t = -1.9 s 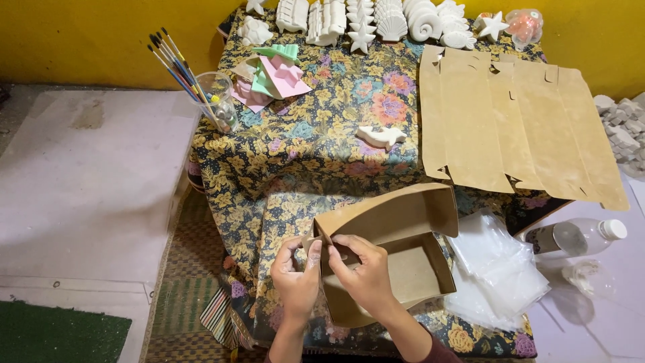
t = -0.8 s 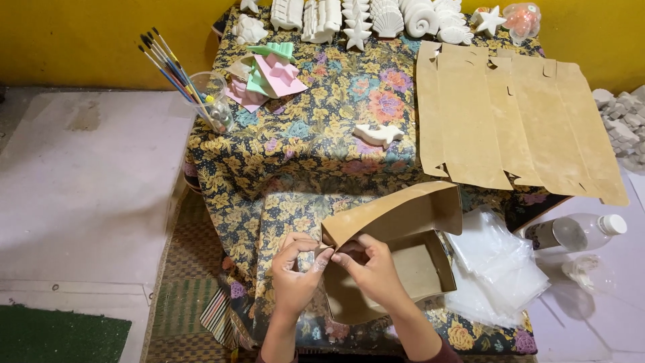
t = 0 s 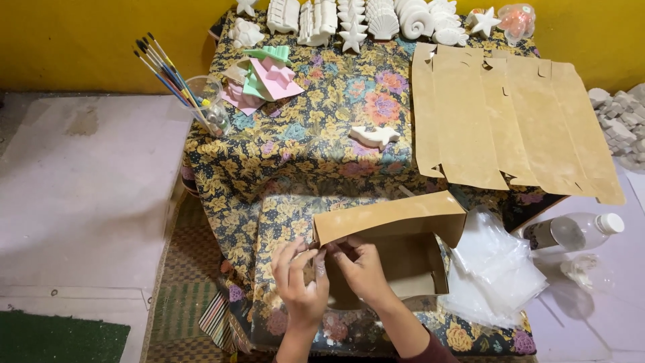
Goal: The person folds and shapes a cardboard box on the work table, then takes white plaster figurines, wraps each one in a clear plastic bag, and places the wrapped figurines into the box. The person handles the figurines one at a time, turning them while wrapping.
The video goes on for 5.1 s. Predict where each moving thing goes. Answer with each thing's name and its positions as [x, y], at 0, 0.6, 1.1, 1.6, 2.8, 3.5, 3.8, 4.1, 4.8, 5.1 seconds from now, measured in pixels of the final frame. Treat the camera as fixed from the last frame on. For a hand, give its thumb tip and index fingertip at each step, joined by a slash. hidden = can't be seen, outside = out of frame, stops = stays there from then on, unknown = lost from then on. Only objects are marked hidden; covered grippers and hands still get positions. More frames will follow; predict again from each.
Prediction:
brown cardboard box with hinged lid: [386, 250] [383, 253] [378, 259] [370, 256] [364, 251] [359, 247] [338, 244] [340, 243] [321, 244] [309, 235]
left hand: [321, 257]/[312, 251] [331, 245]/[306, 210] [326, 251]/[302, 215] [317, 230]/[307, 214] [344, 260]/[340, 247] [317, 255]/[325, 249] [315, 255]/[306, 236] [299, 261]/[288, 254] [353, 315]/[357, 292] [381, 315]/[364, 265]
right hand: [328, 248]/[322, 246] [330, 255]/[322, 236] [436, 254]/[478, 210] [434, 216]/[440, 196] [399, 248]/[393, 240] [421, 251]/[435, 222] [405, 260]/[400, 236] [436, 259]/[446, 238] [497, 249]/[502, 245] [498, 259]/[500, 257]

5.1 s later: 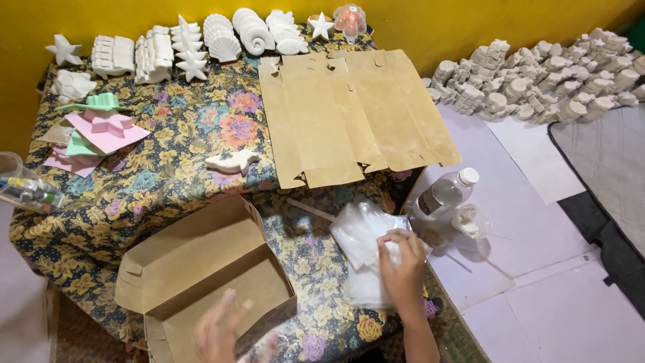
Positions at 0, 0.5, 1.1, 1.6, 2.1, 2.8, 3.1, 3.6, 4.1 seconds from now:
clear plastic bag: [369, 240] [325, 263] [265, 304] [228, 345] [220, 312] [199, 329] [215, 316] [170, 325] [164, 320]
left hand: [282, 343]/[254, 298] [325, 269]/[329, 258] [255, 337]/[260, 308] [195, 359]/[206, 338] [157, 351]/[153, 346] [223, 325]/[217, 318] [220, 317]/[224, 305] [176, 325]/[174, 314] [165, 323]/[159, 313]
right hand: [379, 244]/[382, 241] [354, 266]/[351, 248] [342, 257]/[344, 235] [272, 290]/[265, 271] [289, 290]/[292, 268] [269, 300]/[265, 291] [254, 308]/[236, 297] [238, 235]/[233, 221] [235, 171]/[235, 159]

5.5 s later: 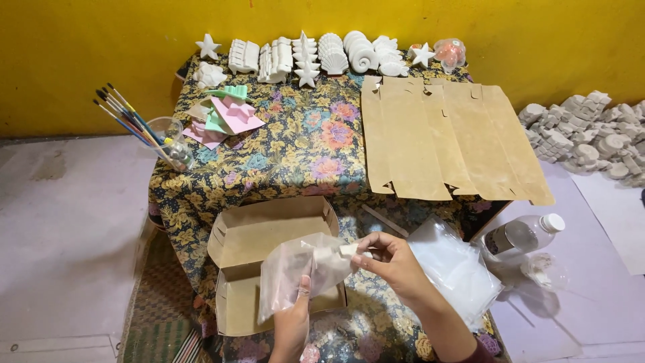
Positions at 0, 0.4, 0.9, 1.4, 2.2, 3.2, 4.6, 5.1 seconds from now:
clear plastic bag: [300, 272] [293, 272] [290, 282] [304, 275] [329, 261] [337, 271] [343, 276] [358, 265]
white plaster dolphin figurine: [331, 258] [331, 264] [330, 254] [332, 275] [344, 260] [345, 267] [351, 268] [354, 281]
left hand: [307, 276]/[298, 274] [305, 279]/[305, 254] [316, 290]/[297, 272] [324, 287]/[294, 263] [317, 282]/[330, 280] [363, 309]/[347, 301] [322, 288]/[334, 266] [344, 295]/[335, 268]
right hand: [354, 259]/[359, 252] [351, 263]/[358, 256] [351, 258]/[363, 257] [346, 292]/[350, 263] [364, 269]/[376, 271] [368, 281]/[381, 269] [370, 245]/[347, 247] [376, 230]/[366, 228]

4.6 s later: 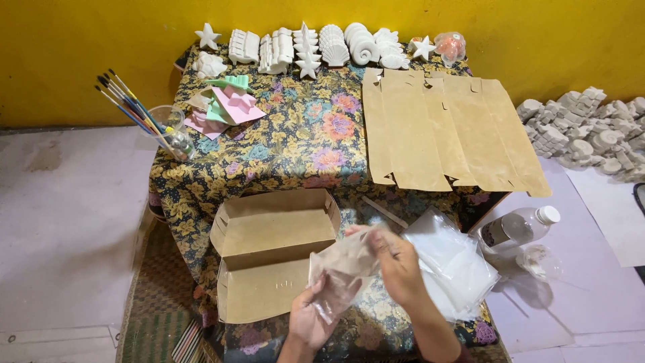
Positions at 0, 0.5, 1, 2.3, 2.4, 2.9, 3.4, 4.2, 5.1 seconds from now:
clear plastic bag: [345, 266] [360, 256] [358, 264] [396, 278] [393, 284] [391, 290] [403, 268] [425, 258] [424, 282]
white plaster dolphin figurine: [353, 258] [356, 270] [348, 271] [367, 285] [364, 287] [366, 284] [375, 300] [379, 267] [376, 285]
left hand: [324, 278]/[335, 257] [347, 284]/[336, 259] [352, 285]/[338, 286] [339, 278]/[348, 270] [338, 276]/[345, 264] [361, 287]/[348, 263] [364, 293]/[364, 286] [381, 285]/[383, 279] [381, 289]/[379, 285]
right hand: [373, 235]/[349, 237] [379, 220]/[368, 218] [369, 272]/[371, 269] [398, 279]/[397, 280] [394, 287]/[388, 283] [378, 297]/[385, 302] [407, 276]/[409, 276] [405, 271]/[402, 272] [403, 278]/[399, 284]

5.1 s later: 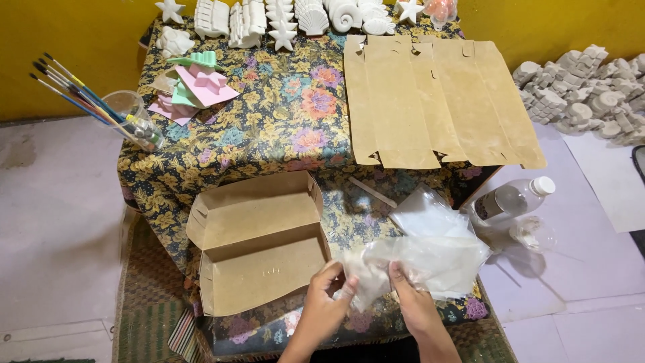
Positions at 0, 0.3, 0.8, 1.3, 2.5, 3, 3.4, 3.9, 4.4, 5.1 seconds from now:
clear plastic bag: [411, 266] [384, 230] [364, 242] [359, 264] [367, 233] [378, 230] [379, 231] [385, 242] [378, 246] [385, 254]
white plaster dolphin figurine: [362, 271] [354, 265] [365, 274] [358, 274] [360, 234] [375, 237] [376, 237] [381, 244] [376, 247] [383, 255]
left hand: [365, 278]/[364, 271] [352, 265]/[346, 263] [354, 267]/[347, 274] [343, 250]/[334, 240] [373, 262]/[378, 262] [356, 242]/[355, 241] [361, 252]/[360, 225] [352, 250]/[364, 245] [357, 240]/[346, 216] [363, 266]/[375, 254]
right hand: [390, 262]/[388, 267] [382, 268]/[381, 264] [385, 260]/[389, 243] [393, 262]/[384, 264] [399, 252]/[390, 254] [401, 239]/[404, 228] [398, 247]/[399, 229] [397, 252]/[403, 216] [396, 242]/[404, 231] [398, 249]/[396, 236]

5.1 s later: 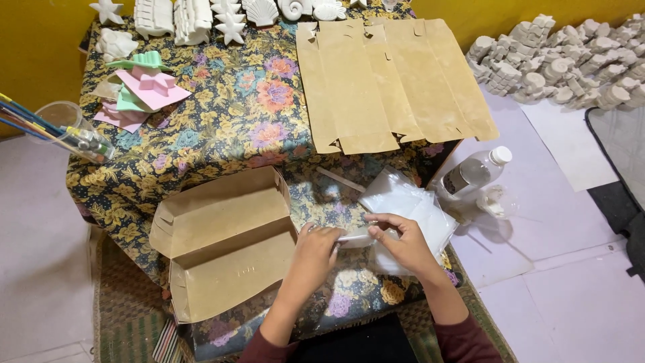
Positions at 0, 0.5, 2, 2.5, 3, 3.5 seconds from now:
clear plastic bag: [356, 237] [346, 233] [337, 234] [278, 255] stops
white plaster dolphin figurine: [354, 238] [345, 234] [330, 237] [277, 257] stops
left hand: [336, 251]/[347, 238] [327, 226]/[330, 218] [333, 258]/[329, 235] [272, 265]/[275, 249] [271, 263]/[269, 252] [270, 271]/[274, 244]
right hand: [366, 230]/[364, 218] [366, 226]/[363, 221] [355, 232]/[351, 237] [276, 270]/[280, 251] [277, 254]/[277, 225] [299, 262]/[279, 241]

